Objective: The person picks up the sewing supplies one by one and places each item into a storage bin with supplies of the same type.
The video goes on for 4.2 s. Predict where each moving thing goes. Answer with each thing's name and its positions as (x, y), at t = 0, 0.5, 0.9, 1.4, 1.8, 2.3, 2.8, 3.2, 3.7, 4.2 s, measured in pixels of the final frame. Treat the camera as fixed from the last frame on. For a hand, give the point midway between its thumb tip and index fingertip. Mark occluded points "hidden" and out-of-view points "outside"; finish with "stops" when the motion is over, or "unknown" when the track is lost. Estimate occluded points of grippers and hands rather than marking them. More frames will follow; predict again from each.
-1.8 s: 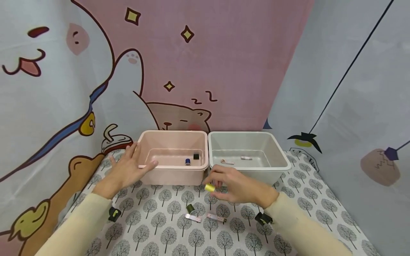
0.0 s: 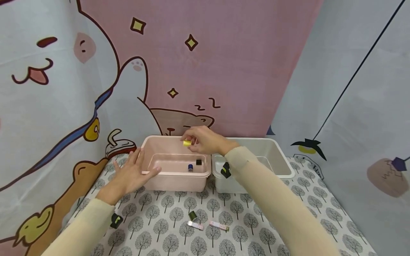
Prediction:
yellow thread spool: (187, 143) (183, 138) (182, 163) stops
right hand: (189, 145) (186, 140) (183, 137) (188, 143) (192, 147) (196, 152) (204, 160) (210, 167) (216, 177) (218, 189)

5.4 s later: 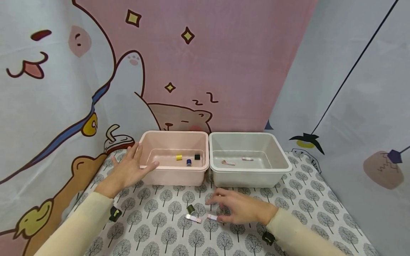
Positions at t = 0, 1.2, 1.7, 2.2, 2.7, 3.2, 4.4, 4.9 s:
pink and white packaged sewing tool: (216, 218) (216, 218) (216, 218) (216, 217) (218, 212) (220, 206) (225, 185) (230, 171)
right hand: (216, 212) (216, 220) (216, 220) (216, 220) (219, 214) (221, 207) (226, 187) (230, 174)

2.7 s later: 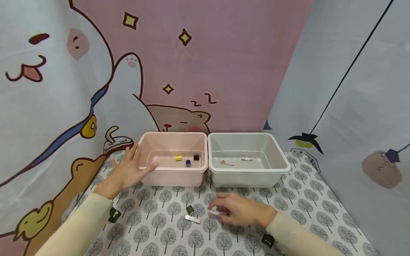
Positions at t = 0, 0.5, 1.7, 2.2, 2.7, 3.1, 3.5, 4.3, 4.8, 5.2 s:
pink and white packaged sewing tool: (217, 213) (219, 207) (223, 186) (228, 172) (232, 158) (236, 149) (240, 142) (240, 136) (232, 159) (232, 159)
right hand: (218, 215) (220, 207) (225, 188) (229, 174) (235, 160) (237, 150) (241, 144) (241, 137) stops

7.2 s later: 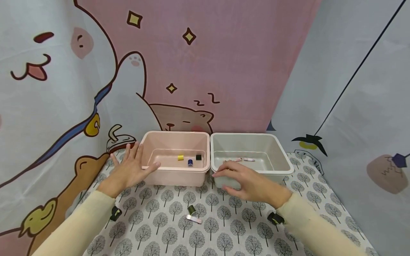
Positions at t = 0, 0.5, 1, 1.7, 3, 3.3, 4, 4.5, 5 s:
pink and white packaged sewing tool: (194, 219) (194, 219) (194, 219) (194, 219) (194, 218) (196, 217) (202, 209) (208, 200) (217, 181)
right hand: (222, 184) (213, 200) (203, 215) (195, 222) (196, 220) (198, 218) (205, 212) (211, 202) (218, 182)

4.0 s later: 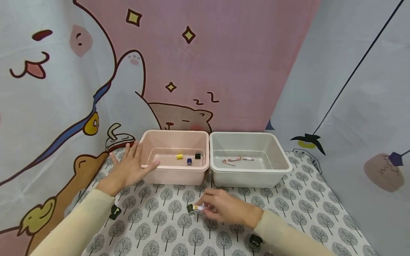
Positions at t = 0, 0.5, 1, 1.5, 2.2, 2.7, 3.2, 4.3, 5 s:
pink and white packaged sewing tool: (201, 208) (207, 198) (216, 180) (231, 168) (237, 155) (239, 146) (232, 140) (221, 158) (221, 158)
right hand: (204, 210) (210, 201) (218, 181) (229, 170) (235, 155) (237, 146) (233, 141) (229, 136) (230, 139)

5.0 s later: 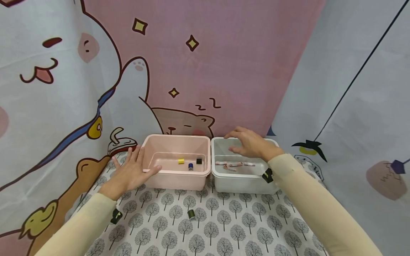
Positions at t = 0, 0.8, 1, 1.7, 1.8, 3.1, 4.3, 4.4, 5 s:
right hand: (231, 144) (228, 155) (226, 163) (215, 195) (213, 201) (198, 215) (193, 216) stops

